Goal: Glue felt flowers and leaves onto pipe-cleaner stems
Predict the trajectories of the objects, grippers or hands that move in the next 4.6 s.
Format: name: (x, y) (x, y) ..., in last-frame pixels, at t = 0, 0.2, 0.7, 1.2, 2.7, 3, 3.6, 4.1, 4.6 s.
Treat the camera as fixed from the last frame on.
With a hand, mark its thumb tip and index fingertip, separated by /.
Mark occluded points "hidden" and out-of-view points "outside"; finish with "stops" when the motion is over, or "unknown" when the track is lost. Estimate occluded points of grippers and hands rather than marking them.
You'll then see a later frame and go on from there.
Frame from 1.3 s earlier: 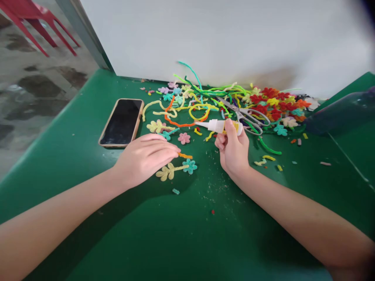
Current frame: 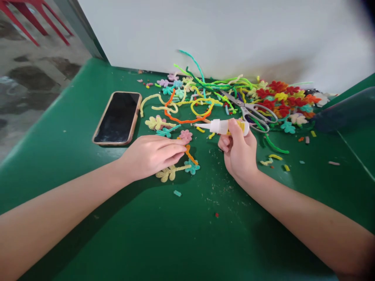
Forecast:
white glue bottle with yellow label: (226, 127) (227, 129) (220, 146) (217, 147) stops
orange leaf sprig: (188, 151) (187, 151) (184, 149) (184, 150) (185, 154) (186, 157) (188, 160) (188, 161) (186, 156)
left hand: (180, 155)/(186, 153) (180, 154)/(181, 155) (179, 150)/(179, 151) (179, 152)/(177, 152) (182, 153)/(186, 153) (185, 162)/(188, 161) (187, 167)/(188, 164) (187, 166)/(187, 164) (186, 161)/(188, 158)
right hand: (231, 119)/(231, 127) (232, 119)/(233, 132) (218, 140)/(219, 146) (214, 141)/(215, 146) stops

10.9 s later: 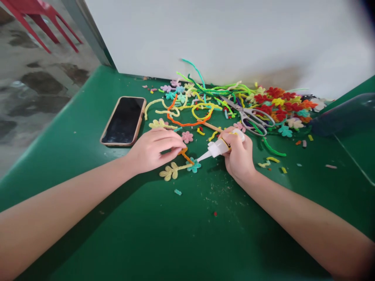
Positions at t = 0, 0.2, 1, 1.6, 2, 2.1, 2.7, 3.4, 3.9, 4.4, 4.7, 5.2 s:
white glue bottle with yellow label: (223, 144) (225, 144) (226, 138) (227, 139) (231, 142) (231, 139) (228, 151) (225, 157) (226, 158) (228, 159) (229, 162) (228, 157)
teal leaf sprig: (177, 130) (177, 130) (166, 137) (173, 132) (177, 144) (177, 150) (194, 199) (190, 195) stops
left hand: (181, 148)/(185, 149) (159, 131)/(166, 129) (169, 141)/(164, 135) (168, 137)/(171, 135) (177, 148)/(176, 153) (180, 154)/(177, 166) (199, 200)/(202, 200) (195, 195)/(199, 195) (196, 196)/(199, 196) stops
right hand: (223, 135)/(223, 143) (228, 130)/(226, 143) (226, 129)/(224, 133) (216, 136)/(221, 128) (230, 134)/(219, 135) (232, 134)/(220, 136) (230, 137)/(218, 152) (229, 143)/(215, 153) (228, 144)/(216, 156) (229, 147)/(216, 158) (229, 154)/(215, 159) (223, 151)/(216, 155)

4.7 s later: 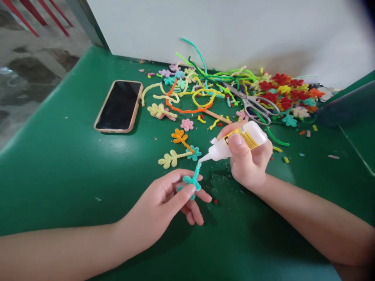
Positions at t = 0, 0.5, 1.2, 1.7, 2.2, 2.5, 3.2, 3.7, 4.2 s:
white glue bottle with yellow label: (236, 142) (234, 138) (221, 116) (203, 123) (208, 125) (206, 127) (204, 116) stops
teal leaf sprig: (192, 183) (192, 183) (193, 186) (194, 184) (195, 188) (196, 187) (195, 183) (188, 171) (196, 159)
left hand: (198, 184)/(200, 181) (198, 184)/(201, 183) (200, 187)/(203, 192) (199, 184)/(200, 186) (201, 189)/(201, 190) (201, 189)/(203, 188) (199, 185)/(193, 187) (190, 167)/(184, 173) (192, 170)/(195, 169)
right hand: (235, 135)/(218, 143) (228, 132)/(219, 139) (210, 126)/(225, 113) (195, 138)/(201, 114) (218, 127)/(236, 99) (203, 138)/(205, 128) (224, 126)/(230, 125) (204, 174)/(208, 183) (202, 185)/(189, 170)

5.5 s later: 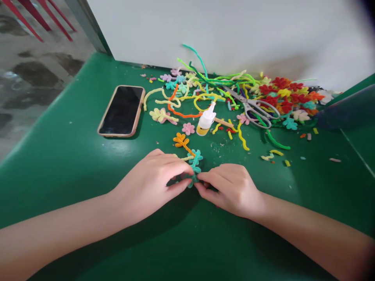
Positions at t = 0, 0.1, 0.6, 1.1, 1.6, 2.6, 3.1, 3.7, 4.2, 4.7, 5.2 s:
left hand: (189, 178)/(191, 178) (188, 180)/(190, 180) (187, 180)/(186, 182) (188, 181)/(187, 185) (188, 180)/(186, 185) (191, 174)/(195, 167) (191, 175)/(195, 172) (192, 176)/(192, 176) (191, 176)/(194, 168) stops
right hand: (199, 184)/(200, 181) (198, 185)/(200, 183) (198, 185)/(199, 184) (198, 187)/(201, 187) (198, 186)/(201, 184) (204, 160)/(200, 158) (204, 159)/(200, 158) (204, 159)/(201, 158) (205, 159)/(200, 157) (204, 160)/(205, 157) (208, 158)/(210, 153)

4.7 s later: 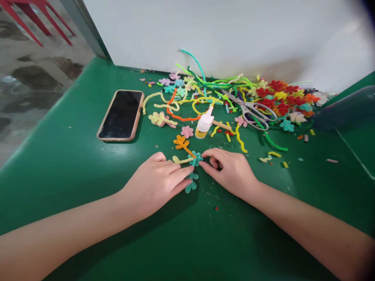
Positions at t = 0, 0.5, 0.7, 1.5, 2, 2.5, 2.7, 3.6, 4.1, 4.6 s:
white glue bottle with yellow label: (204, 124) (204, 124) (204, 124) (205, 122) (212, 117) (231, 128) (229, 135) (236, 157) (229, 162) (232, 162)
pale yellow leaf sprig: (159, 119) (159, 119) (159, 119) (165, 120) (162, 116) (180, 174) (189, 203) (194, 205) stops
left hand: (190, 180)/(192, 171) (190, 178)/(193, 170) (190, 178)/(192, 171) (164, 123)/(165, 116) (161, 117)/(160, 119) (185, 167)/(185, 162) (195, 191)/(197, 176) (199, 198)/(206, 206) (201, 203)/(209, 207) (202, 205)/(210, 207)
right hand: (202, 163)/(204, 159) (206, 161)/(208, 156) (211, 154)/(216, 155) (204, 137)/(211, 117) (211, 129)/(212, 117) (232, 129)/(224, 121) (221, 143)/(223, 123) (248, 144)/(226, 154) (236, 149)/(221, 162) (237, 151)/(223, 162)

